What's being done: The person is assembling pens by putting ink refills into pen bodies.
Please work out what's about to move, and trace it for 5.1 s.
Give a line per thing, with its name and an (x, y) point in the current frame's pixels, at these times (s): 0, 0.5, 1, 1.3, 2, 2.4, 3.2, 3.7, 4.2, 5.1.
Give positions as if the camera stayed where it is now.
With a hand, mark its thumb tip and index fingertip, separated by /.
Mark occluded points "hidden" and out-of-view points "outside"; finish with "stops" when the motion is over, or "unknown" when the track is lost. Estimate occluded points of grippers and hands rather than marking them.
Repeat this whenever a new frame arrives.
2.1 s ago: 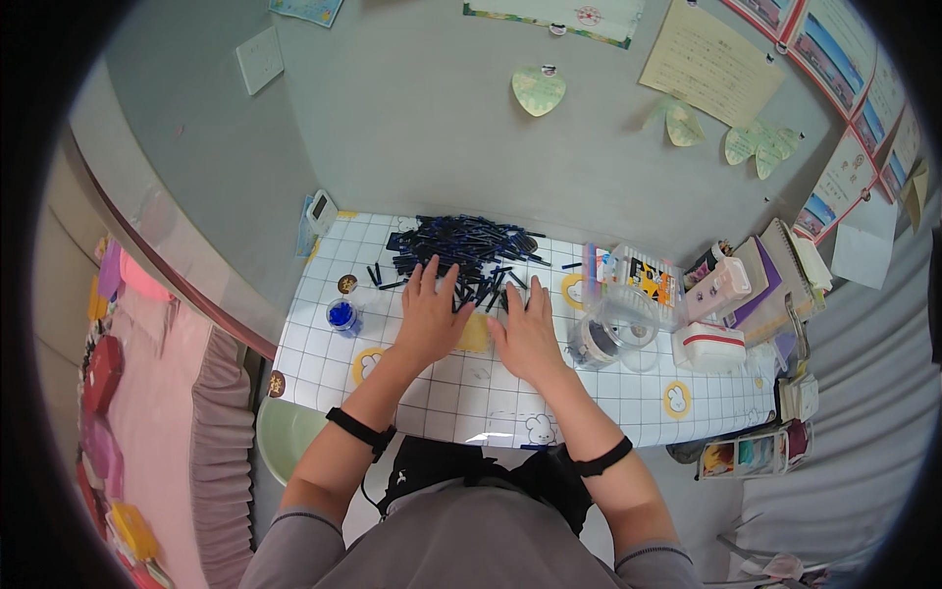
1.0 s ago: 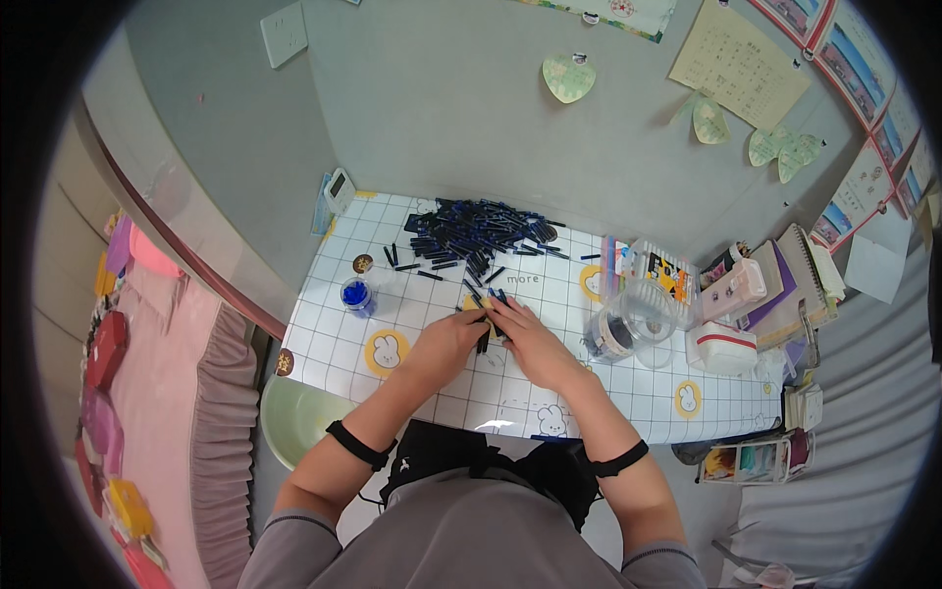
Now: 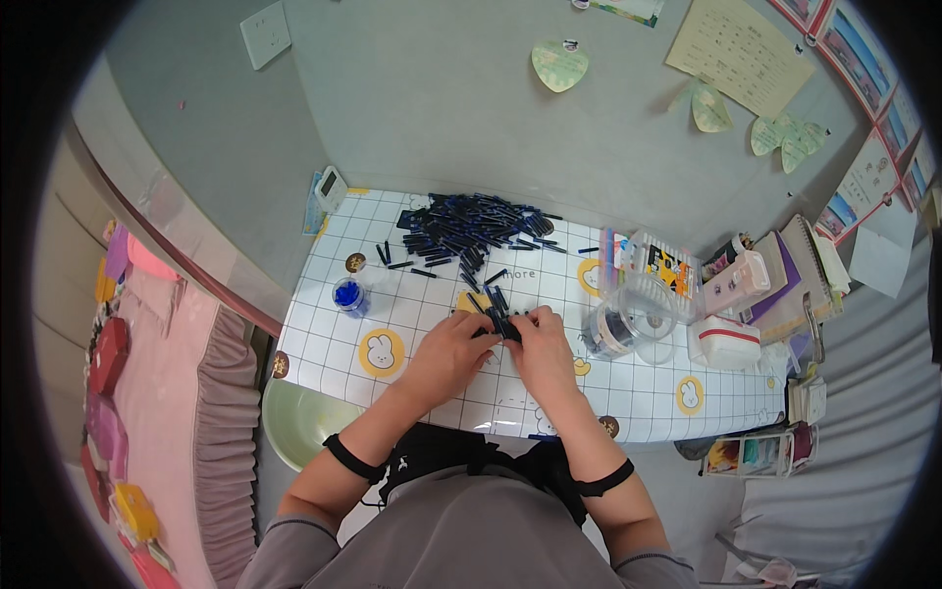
bunch of dark blue ink cartridges: (502, 325) (509, 329) (518, 326) (516, 325) (504, 327) (507, 329) (519, 337) (504, 339) (516, 337) (525, 329)
left hand: (485, 353)/(496, 333) (485, 344)/(495, 328) (496, 348)/(511, 327) (489, 348)/(509, 329) (475, 333)/(486, 326) (478, 334)/(490, 327) (493, 336)/(493, 334) (494, 350)/(477, 345) (480, 328)/(463, 328) (506, 323)/(489, 321)
right hand: (510, 341)/(514, 318) (522, 342)/(524, 328) (523, 326)/(531, 312) (519, 332)/(532, 314) (519, 320)/(522, 313) (532, 320)/(536, 314) (539, 335)/(543, 329) (512, 338)/(517, 331) (530, 334)/(536, 328) (541, 340)/(546, 335)

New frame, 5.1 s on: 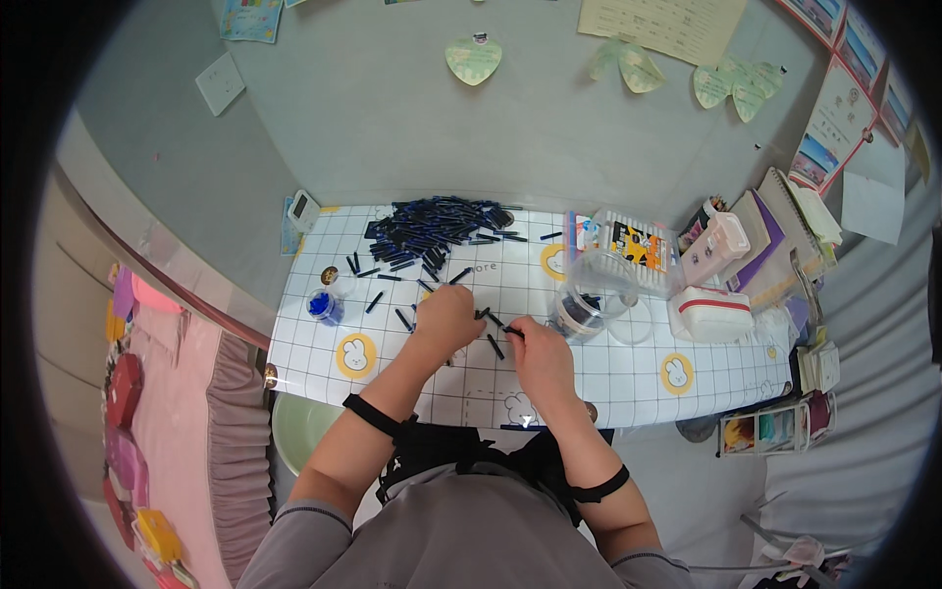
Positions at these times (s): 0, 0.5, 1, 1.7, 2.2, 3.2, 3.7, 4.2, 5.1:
bunch of dark blue ink cartridges: (497, 322) (495, 319) (489, 332) (493, 346) (485, 362) (487, 369) (490, 369) (517, 356) (590, 300)
left hand: (479, 319)/(463, 318) (483, 320)/(471, 320) (483, 341)/(482, 338) (485, 355)/(484, 344) (479, 369)/(478, 355) (479, 376)/(481, 362) (481, 374)/(484, 362) (508, 359)/(511, 346) (577, 297)/(585, 259)
right hand: (510, 331)/(515, 325) (506, 327)/(511, 316) (493, 334)/(493, 322) (497, 352)/(495, 337) (491, 365)/(492, 353) (491, 375)/(493, 359) (491, 375)/(495, 361) (518, 362)/(525, 347) (602, 298)/(615, 268)

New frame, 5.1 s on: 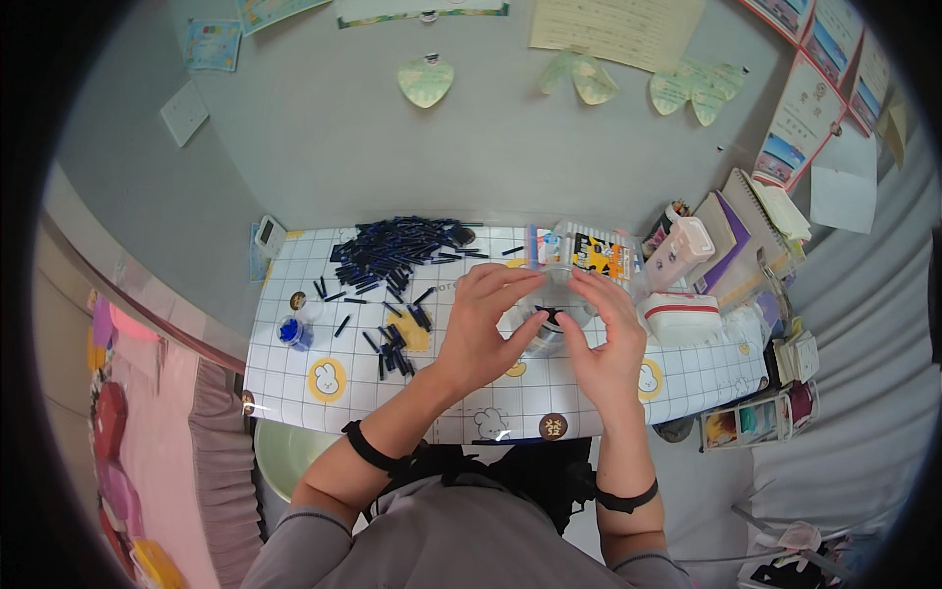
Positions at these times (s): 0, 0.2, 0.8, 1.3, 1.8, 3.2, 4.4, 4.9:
bunch of dark blue ink cartridges: (393, 352) (393, 352) (393, 352) (398, 358) (400, 358) (409, 357) stops
left hand: (536, 314)/(542, 276) (472, 323)/(479, 291) (398, 380)/(385, 350) (398, 372)/(396, 349) (395, 365)/(400, 352) (403, 366)/(401, 356) (410, 354)/(410, 343) (420, 358)/(420, 344)
right hand: (562, 314)/(572, 283) (528, 330)/(536, 299) (459, 362)/(462, 347) (429, 365)/(434, 348) (433, 370)/(429, 356) (447, 354)/(441, 341) (442, 363)/(437, 352) (435, 354)/(437, 341)

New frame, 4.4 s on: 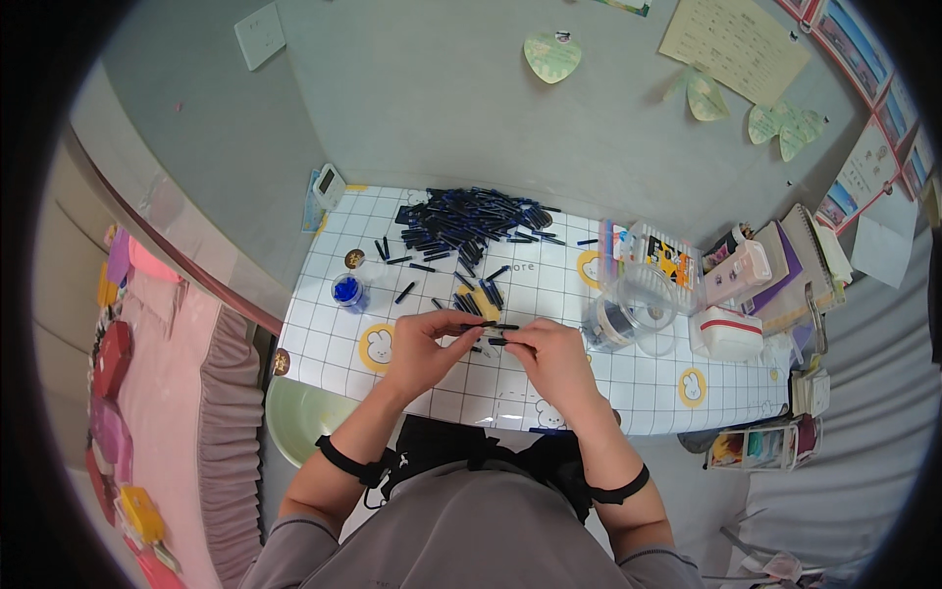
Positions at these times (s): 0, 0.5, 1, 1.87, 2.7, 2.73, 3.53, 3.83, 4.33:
bunch of dark blue ink cartridges: (492, 328) (495, 332) (494, 323) (468, 317) (469, 331) (470, 337) (498, 329) (498, 340) (496, 349)
left hand: (479, 331)/(480, 319) (489, 337)/(490, 322) (492, 334)/(488, 318) (468, 324)/(475, 314) (457, 340)/(460, 332) (457, 343)/(460, 335) (491, 336)/(489, 325) (493, 347)/(493, 336) (493, 355)/(495, 338)
right hand: (510, 345)/(507, 332) (505, 335)/(509, 321) (502, 326)/(508, 304) (514, 335)/(513, 325) (528, 363)/(522, 358) (527, 371)/(522, 366) (503, 337)/(507, 324) (505, 345)/(509, 335) (505, 355)/(506, 340)

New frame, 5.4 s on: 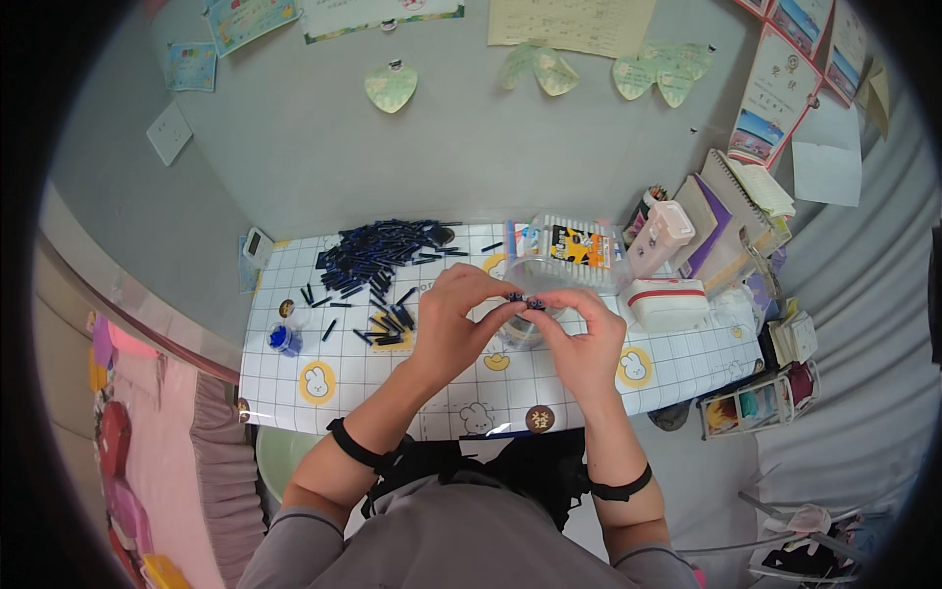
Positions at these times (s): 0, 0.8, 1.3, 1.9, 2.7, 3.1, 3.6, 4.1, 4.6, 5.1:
bunch of dark blue ink cartridges: hidden (422, 358) (433, 357) (413, 374) (377, 364) (386, 368) (424, 360) (431, 368) stops
left hand: (514, 305)/(514, 288) (431, 296)/(431, 270) (371, 346)/(371, 325) (411, 380)/(412, 372) (379, 368)/(380, 361) (387, 371)/(388, 364) (419, 368)/(416, 357) (428, 375)/(426, 362) stops
right hand: (532, 311)/(542, 292) (476, 322)/(485, 290) (447, 362)/(439, 345) (426, 377)/(426, 361) (405, 346)/(401, 338) (429, 364)/(425, 355) (439, 366)/(440, 352) (442, 373)/(444, 356) (441, 377)/(441, 360) (440, 376)/(438, 363)

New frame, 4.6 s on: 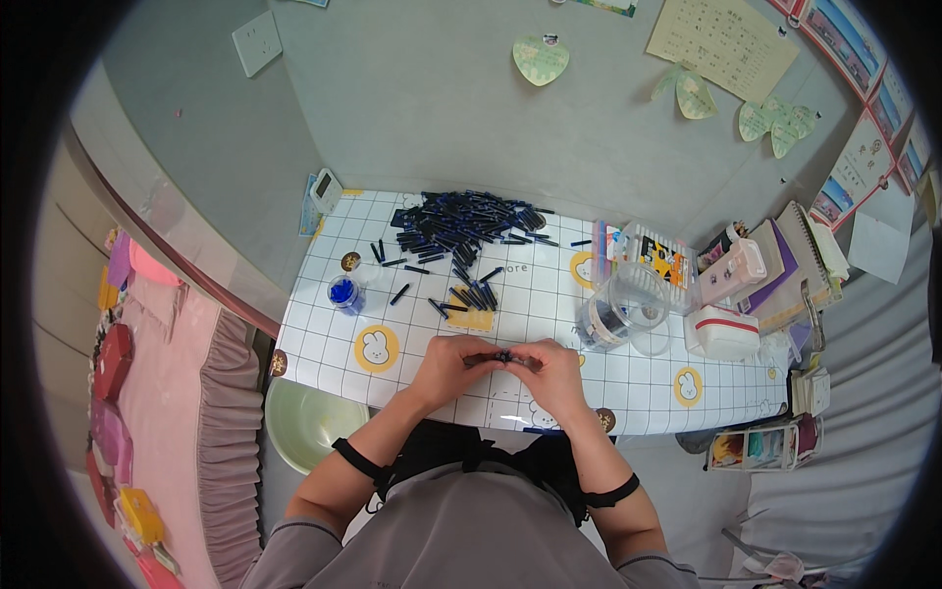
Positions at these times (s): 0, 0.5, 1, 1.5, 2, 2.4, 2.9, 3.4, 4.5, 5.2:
bunch of dark blue ink cartridges: (502, 356) (503, 357) (562, 356) (657, 311) hidden hidden hidden hidden hidden hidden
small cluster of dark blue ink cartridges: (473, 296) (473, 296) (473, 296) (473, 296) (473, 296) (467, 298) (461, 300) (476, 328) (483, 325) (491, 322)
left hand: (497, 362)/(497, 346) (496, 361)/(495, 349) (546, 359)/(556, 347) (628, 314)/(646, 290) (629, 301)/(642, 275) (542, 288)/(549, 249) (444, 326)/(446, 292) (468, 344)/(478, 304) (446, 327)/(452, 314) (464, 348)/(463, 333)
right hand: (507, 363)/(510, 346) (506, 362)/(507, 348) (555, 364)/(562, 349) (642, 317)/(652, 300) (638, 310)/(656, 285) (555, 313)/(580, 269) (461, 333)/(472, 287) (481, 358)/(487, 313) (481, 344)/(479, 333) (511, 333)/(507, 315)

